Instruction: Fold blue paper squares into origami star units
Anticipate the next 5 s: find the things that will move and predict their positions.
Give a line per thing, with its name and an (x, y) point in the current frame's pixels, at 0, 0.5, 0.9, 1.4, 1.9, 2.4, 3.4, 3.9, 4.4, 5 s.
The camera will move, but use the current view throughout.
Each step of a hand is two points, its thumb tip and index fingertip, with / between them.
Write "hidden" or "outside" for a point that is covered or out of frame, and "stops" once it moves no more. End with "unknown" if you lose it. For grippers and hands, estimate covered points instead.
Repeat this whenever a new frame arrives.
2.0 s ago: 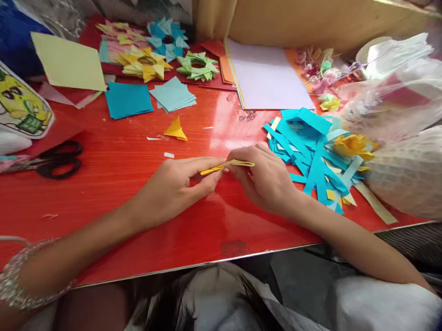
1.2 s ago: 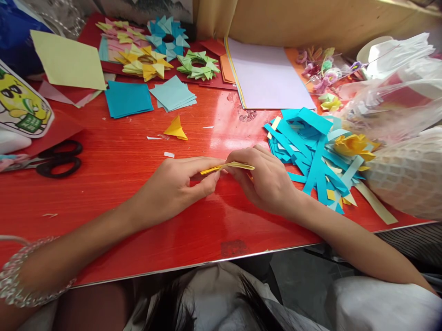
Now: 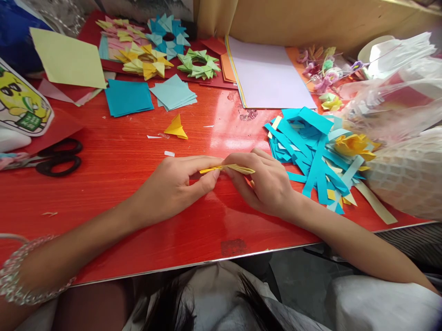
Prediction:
yellow and cream origami star ring: (227, 168) (225, 172) (225, 172) (225, 168) (229, 163) (229, 164) (230, 164) (228, 179) (225, 185) (223, 184)
left hand: (223, 173)/(233, 166) (221, 173)/(232, 168) (222, 175)/(229, 177) (222, 174)/(225, 177) (219, 167)/(225, 146) (215, 167)/(219, 139) (215, 162)/(213, 164) (217, 155)/(215, 167) (218, 162)/(209, 178) (219, 164)/(212, 175)
right hand: (228, 171)/(226, 167) (231, 175)/(224, 172) (232, 174)/(223, 171) (236, 168)/(225, 171) (238, 159)/(230, 163) (238, 163)/(229, 165) (234, 158)/(226, 162) (229, 152)/(241, 172) (220, 159)/(229, 173) (216, 163)/(226, 171)

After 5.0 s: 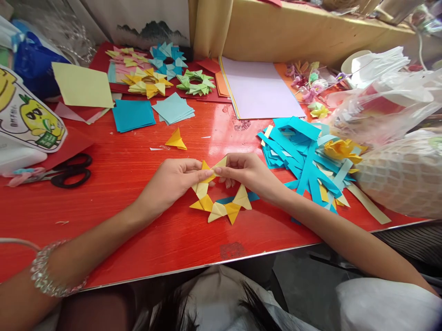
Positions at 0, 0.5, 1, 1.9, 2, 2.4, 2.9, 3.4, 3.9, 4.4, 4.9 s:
yellow and cream origami star ring: (220, 190) (212, 187) (205, 187) (216, 181) (220, 181) (224, 177) (234, 176) (231, 183) stops
yellow folded triangular origami unit: (176, 140) (176, 140) (173, 138) (226, 144) (226, 147) (223, 148) (232, 146) (235, 166) (234, 169) (236, 168) (238, 175)
left hand: (215, 172)/(210, 182) (211, 165)/(200, 175) (206, 171)/(201, 162) (207, 166)/(199, 165) (210, 167)/(201, 166) (211, 167)/(201, 167) (211, 174)/(201, 170) (198, 177)/(214, 175) (201, 179)/(214, 176) stops
right hand: (213, 171)/(223, 178) (216, 155)/(221, 179) (175, 140)/(172, 135) (228, 144)/(220, 133) (227, 150)/(219, 134) (226, 148)/(224, 145) (227, 157)/(228, 149) (234, 174)/(223, 178) (235, 178)/(224, 185) (236, 175)/(223, 181) (236, 181)/(223, 191)

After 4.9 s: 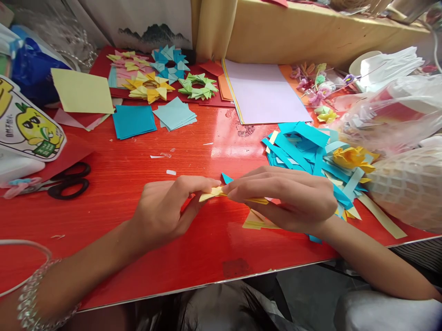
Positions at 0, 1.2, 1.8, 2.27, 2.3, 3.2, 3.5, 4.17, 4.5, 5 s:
yellow and cream origami star ring: (233, 202) (233, 193) (226, 201) (226, 200) (226, 200) (223, 202) (217, 174) (223, 173) stops
yellow folded triangular origami unit: (245, 198) (241, 174) (228, 176) (227, 175) (226, 174) (223, 177) (206, 149) (209, 172) stops
long blue paper strip: hidden (272, 213) (282, 221) stops
left hand: (204, 193)/(216, 189) (214, 189)/(216, 186) (215, 182)/(211, 196) (217, 181)/(214, 192) (217, 181)/(213, 192) (218, 183)/(217, 190) (203, 164)/(202, 165) (205, 178)/(209, 173) (202, 181)/(211, 171) (198, 180)/(208, 170)
right hand: (241, 201)/(227, 213) (232, 182)/(234, 189) (226, 173)/(220, 199) (224, 172)/(227, 201) (224, 171)/(227, 200) (218, 179)/(225, 188) (232, 153)/(220, 163) (237, 176)/(227, 173) (235, 177)/(226, 177) (239, 177)/(225, 178)

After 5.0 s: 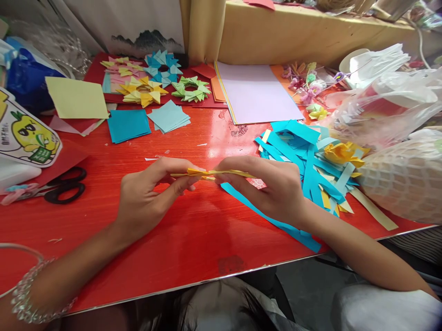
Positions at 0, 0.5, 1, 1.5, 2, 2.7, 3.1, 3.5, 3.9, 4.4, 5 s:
yellow and cream origami star ring: (213, 174) (211, 175) (206, 177) (207, 179) (215, 181) (210, 195) (210, 198) (207, 184) (204, 196) (205, 187) (200, 177)
left hand: (190, 180)/(198, 170) (193, 180)/(200, 171) (191, 182)/(202, 172) (192, 183)/(202, 175) (200, 181)/(202, 170) (202, 177)/(203, 183) (204, 179)/(203, 188) (196, 168)/(196, 173) (201, 174)/(200, 176) (197, 166)/(195, 164) (192, 162)/(192, 161)
right hand: (227, 175)/(214, 176) (226, 177)/(214, 176) (236, 181)/(211, 183) (232, 185)/(212, 185) unknown

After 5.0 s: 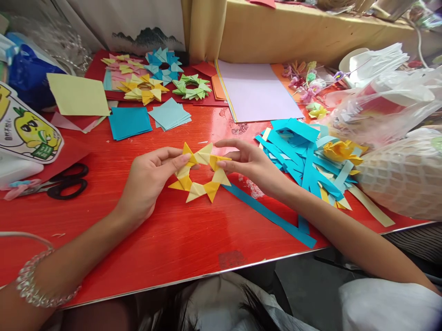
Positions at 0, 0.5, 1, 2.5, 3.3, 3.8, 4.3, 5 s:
yellow and cream origami star ring: (201, 173) (203, 192) (197, 184) (207, 187) (200, 178) (160, 63) (147, 86) (138, 86)
left hand: (193, 158)/(194, 157) (204, 171)/(203, 174) (200, 164)/(199, 165) (200, 167)/(200, 169) (195, 156)/(193, 157) (173, 140)/(184, 154) stops
right hand: (217, 164)/(214, 146) (216, 174)/(209, 145) (219, 171)/(210, 143) (215, 172)/(211, 157) (218, 171)/(218, 172) (176, 52)/(178, 63) (154, 75)/(159, 72) (137, 97)/(150, 97)

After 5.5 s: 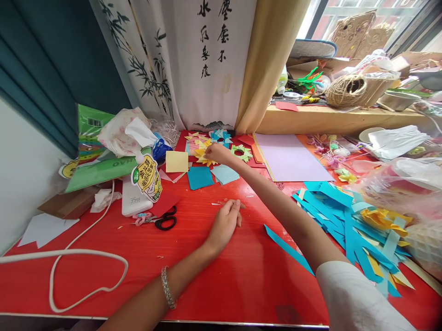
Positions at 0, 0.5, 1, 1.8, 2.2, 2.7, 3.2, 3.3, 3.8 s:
yellow lemon cartoon card: (148, 177) (148, 177) (148, 177) (169, 181) (159, 184) (163, 189) (173, 183) (175, 182) (178, 180)
red paper square: (166, 200) (166, 200) (166, 200) (166, 200) (166, 200) (166, 200) (171, 209) (170, 209) (172, 206)
left hand: (239, 200)/(245, 210) (240, 200)/(246, 210) (226, 192)/(230, 198) (206, 171)/(203, 164) (178, 150)/(180, 148) (167, 160)/(163, 153) unknown
right hand: (205, 158)/(206, 153) (205, 159)/(205, 154) (206, 155)/(206, 151) (219, 178)/(218, 165) (218, 196)/(212, 184) (210, 221)/(201, 205) (185, 232)/(178, 204) (183, 231)/(177, 207) (190, 208)/(184, 195)

